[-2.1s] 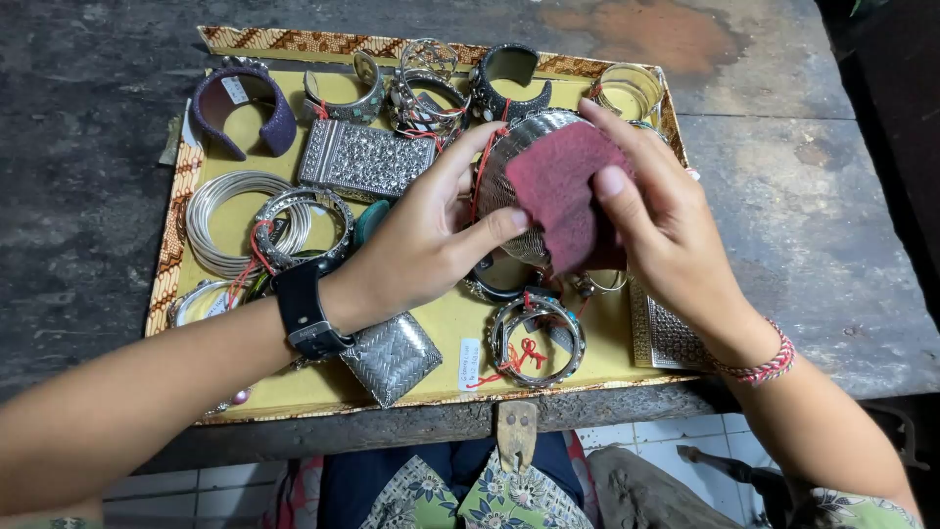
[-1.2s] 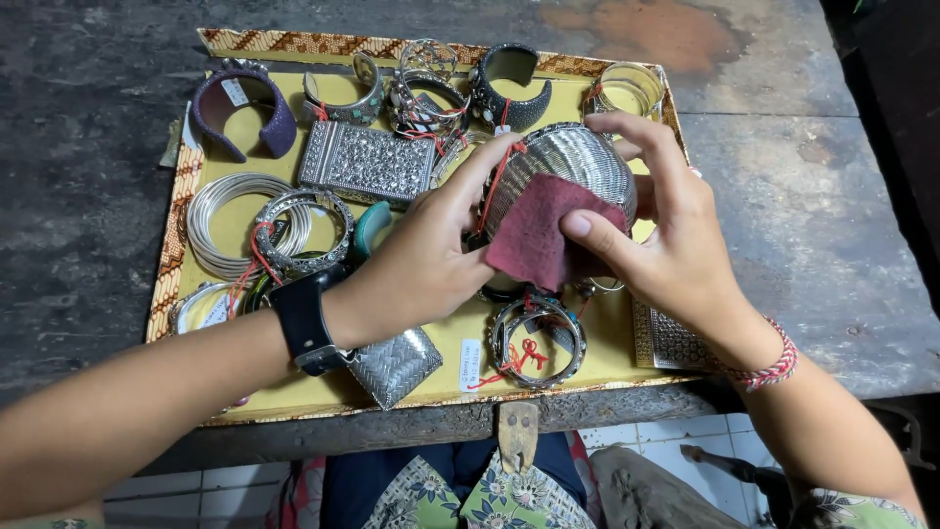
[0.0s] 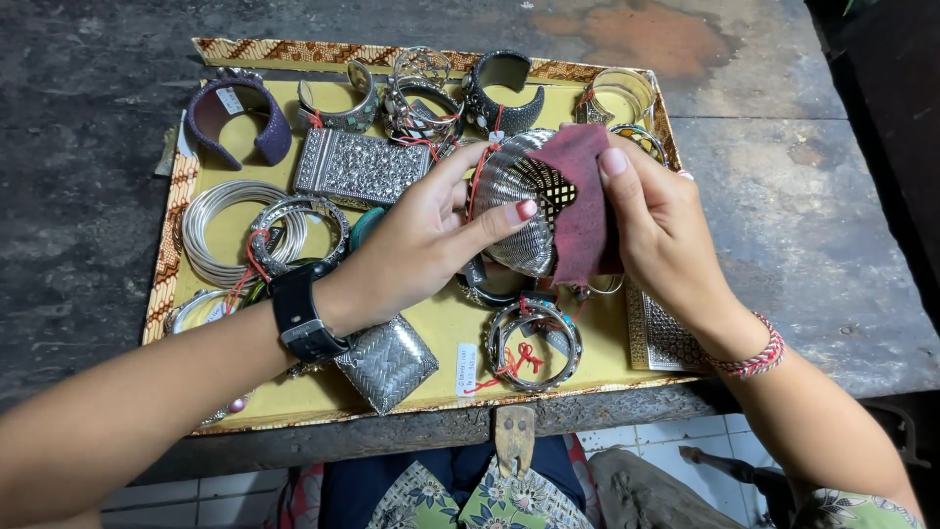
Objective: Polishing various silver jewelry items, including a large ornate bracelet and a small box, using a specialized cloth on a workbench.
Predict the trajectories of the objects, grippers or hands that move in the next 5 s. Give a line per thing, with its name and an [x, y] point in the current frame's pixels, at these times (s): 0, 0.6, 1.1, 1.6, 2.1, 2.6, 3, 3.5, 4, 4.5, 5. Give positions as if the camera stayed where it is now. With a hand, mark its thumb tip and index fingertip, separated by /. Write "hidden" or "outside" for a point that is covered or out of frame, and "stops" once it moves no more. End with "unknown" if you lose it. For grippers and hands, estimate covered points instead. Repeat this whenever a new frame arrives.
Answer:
woven silver bowl: [540, 201] [538, 210] [540, 209] [539, 193] [537, 193] [540, 189] [539, 190] [535, 228] [533, 215] [527, 220] [517, 200]
maroon polishing cloth: [583, 198] [593, 192] [599, 191] [609, 190] [600, 185] [576, 192] [577, 189] [556, 220] [535, 221] [580, 204] [565, 201]
left hand: [520, 210]/[504, 140] [542, 243]/[532, 154] [541, 252]/[526, 151] [534, 229]/[509, 131] [534, 236]/[508, 136] [528, 235]/[497, 137] [530, 237]/[499, 141] [533, 276]/[534, 194] [520, 251]/[494, 221] [528, 252]/[526, 200] [500, 185]/[513, 158]
right hand: [610, 157]/[569, 155] [610, 167]/[633, 219] [612, 167]/[582, 155] [626, 162]/[601, 166] [617, 174]/[598, 152] [596, 194]/[593, 154] [594, 187]/[594, 169] [575, 205]/[572, 211] [546, 247]/[550, 148] [596, 185]/[563, 164] [587, 210]/[564, 172]

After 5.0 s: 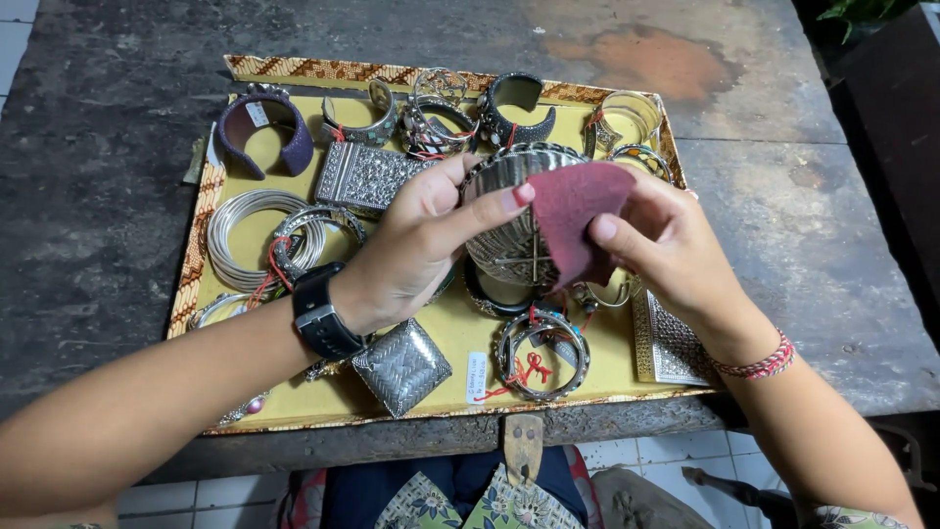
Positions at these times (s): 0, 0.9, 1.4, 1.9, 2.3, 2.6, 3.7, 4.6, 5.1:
woven silver bowl: [530, 213] [536, 242] [537, 233] [533, 242] [538, 249] [534, 237] [533, 229] [537, 243] [535, 232]
maroon polishing cloth: [576, 216] [570, 212] [595, 199] [578, 214] [590, 224] [570, 222] [564, 247] [588, 233] [631, 173]
left hand: [516, 199]/[528, 174] [543, 242]/[544, 201] [539, 240]/[548, 174] [545, 274]/[519, 222] [551, 290]/[528, 225] [547, 259]/[512, 218] [540, 222]/[515, 192] [546, 240]/[554, 194] [543, 227]/[545, 174]
right hand: [597, 225]/[574, 188] [595, 218]/[574, 197] [613, 198]/[588, 217] [592, 233]/[584, 213] [592, 216]/[572, 231] [568, 254]/[564, 212] [582, 241]/[564, 182] [602, 183]/[575, 218] [666, 148]/[654, 140]

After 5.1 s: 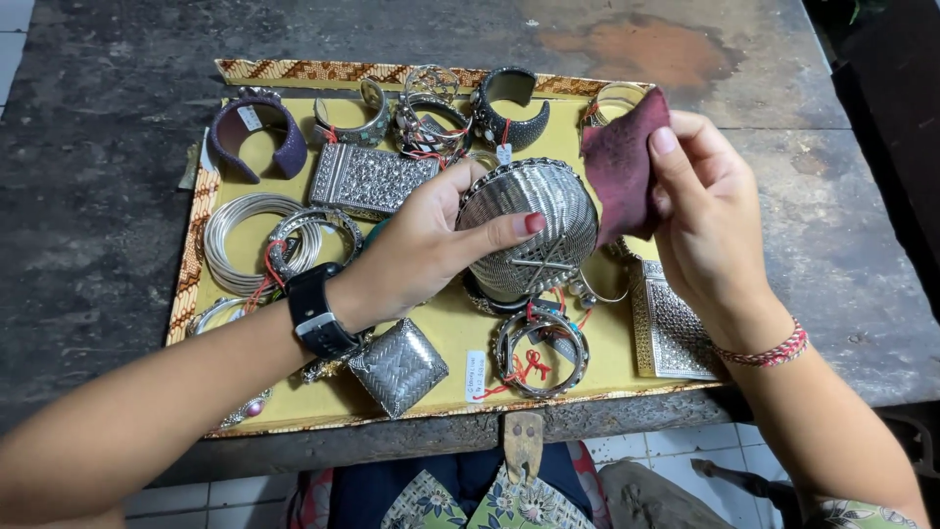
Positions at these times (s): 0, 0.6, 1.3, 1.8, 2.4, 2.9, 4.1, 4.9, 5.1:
woven silver bowl: [526, 229] [524, 230] [516, 238] [526, 249] [525, 254] [523, 253] [542, 216] [540, 214] [536, 226]
maroon polishing cloth: [624, 166] [588, 275] [546, 223] [548, 241] [543, 247] [543, 245] [599, 222] [609, 222] [587, 221]
left hand: [532, 224]/[536, 170] [513, 213]/[515, 179] [508, 184]/[523, 208] [504, 210]/[502, 227] [516, 207]/[508, 236] [528, 181]/[526, 235] [548, 287]/[519, 154] [546, 264]/[516, 164] [535, 275]/[530, 181]
right hand: [658, 140]/[646, 132] [616, 261]/[603, 276] [553, 205]/[545, 162] [553, 230]/[547, 207] [558, 243]/[559, 213] [565, 234]/[559, 215] [609, 195]/[584, 175] [618, 185]/[583, 166] [588, 222]/[578, 218]

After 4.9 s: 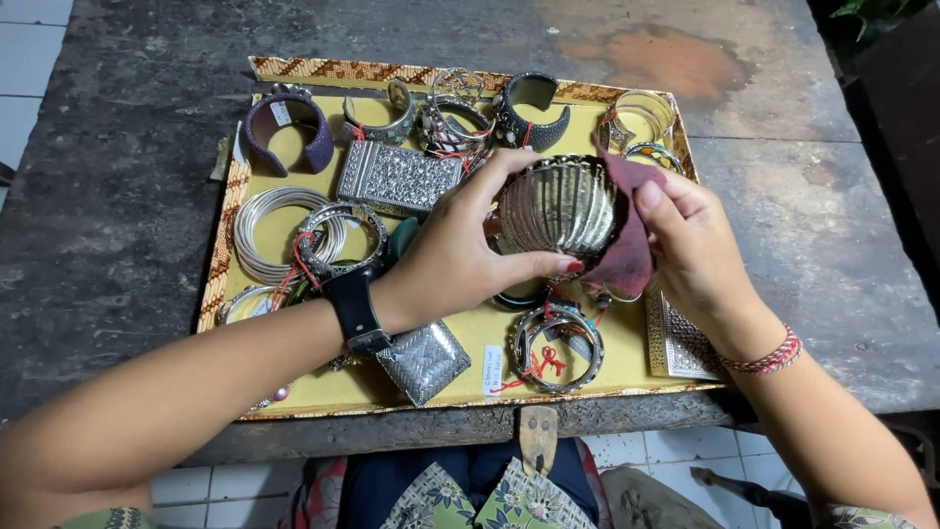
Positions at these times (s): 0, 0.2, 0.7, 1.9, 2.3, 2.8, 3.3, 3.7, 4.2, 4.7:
maroon polishing cloth: [627, 226] [605, 224] [590, 230] [625, 219] [633, 227] [635, 214] [627, 224] [610, 231] [648, 214] [626, 219]
left hand: [569, 264]/[543, 167] [556, 275]/[555, 184] [546, 263]/[542, 162] [575, 272]/[542, 150] [571, 286]/[564, 163] [560, 267]/[573, 161] [542, 257]/[573, 168] [522, 250]/[586, 179] [569, 264]/[544, 142] [551, 251]/[570, 164]
right hand: [638, 190]/[603, 172] [607, 225]/[596, 222] [581, 260]/[599, 189] [632, 209]/[608, 165] [640, 208]/[635, 197] [637, 206]/[650, 201] [626, 219]/[633, 204] [605, 244]/[637, 219] [652, 217]/[641, 215] [614, 227]/[620, 214]

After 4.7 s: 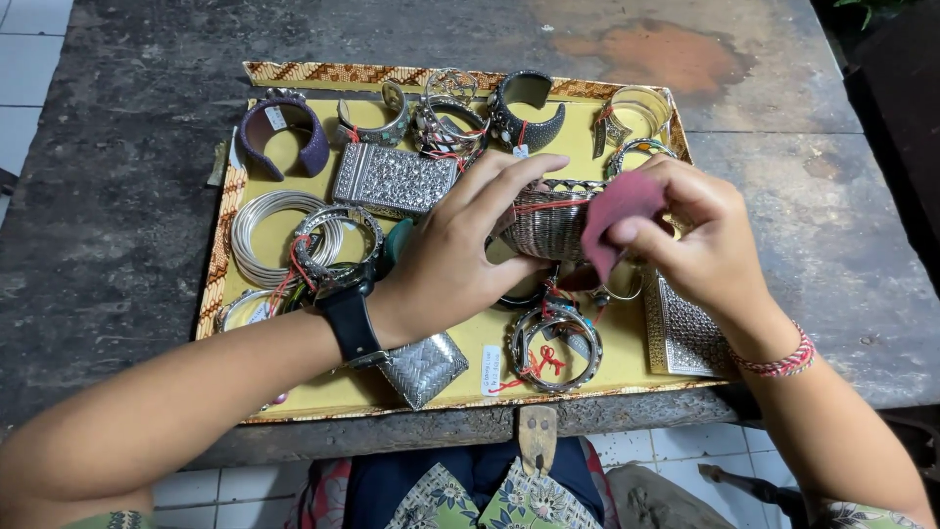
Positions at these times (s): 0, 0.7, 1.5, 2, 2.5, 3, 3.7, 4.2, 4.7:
woven silver bowl: [570, 219] [567, 242] [578, 232] [579, 239] [574, 222] [564, 229] [556, 203] [575, 207] [570, 208]
maroon polishing cloth: [621, 217] [605, 232] [646, 224] [650, 240] [761, 184] [683, 212] [588, 249] [597, 246] [598, 248]
left hand: [546, 250]/[562, 163] [528, 267]/[579, 191] [562, 273]/[575, 171] [553, 275]/[582, 194] [563, 276]/[556, 171] [556, 262]/[529, 165] [549, 227]/[501, 149] [562, 270]/[545, 154] [550, 274]/[531, 156]
right hand: [609, 225]/[615, 212] [605, 223]/[616, 240] [633, 231]/[631, 216] [675, 152]/[653, 204] [853, 89]/[792, 156] [675, 194]/[674, 178] [588, 239]/[600, 139] [594, 223]/[598, 146] [591, 228]/[599, 157]

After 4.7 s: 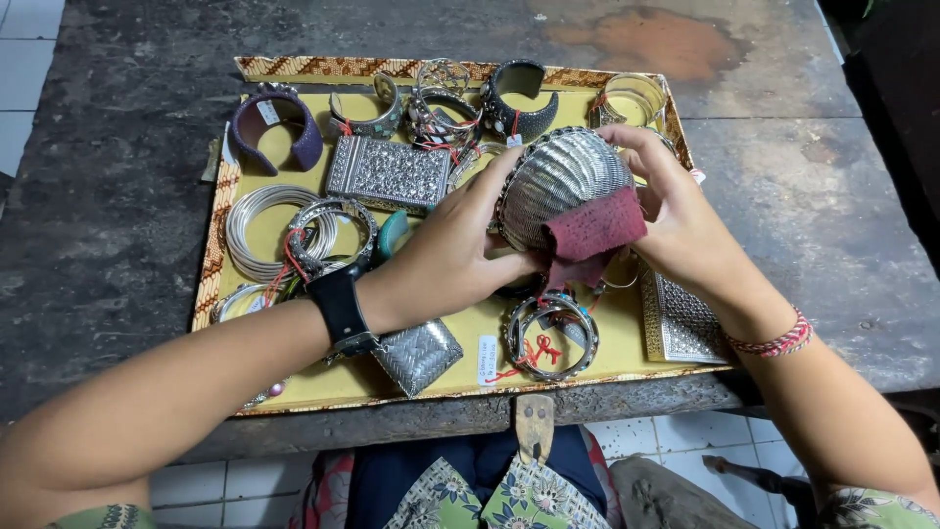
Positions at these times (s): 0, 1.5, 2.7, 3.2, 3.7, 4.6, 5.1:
woven silver bowl: [564, 194] [557, 188] [554, 165] [552, 173] [557, 178] [561, 194] [552, 183]
maroon polishing cloth: [593, 234] [566, 247] [587, 237] [591, 224] [585, 224] [587, 256] [601, 240]
left hand: [544, 261]/[523, 142] [532, 245]/[522, 135] [530, 221]/[523, 98] [534, 226]/[525, 106] [538, 233]/[536, 107] [537, 262]/[551, 129] [540, 245]/[542, 115]
right hand: [586, 214]/[592, 142] [558, 237]/[586, 125] [581, 233]/[592, 113] [582, 213]/[594, 123] [580, 203]/[595, 123] [567, 244]/[595, 137] [575, 239]/[580, 135]

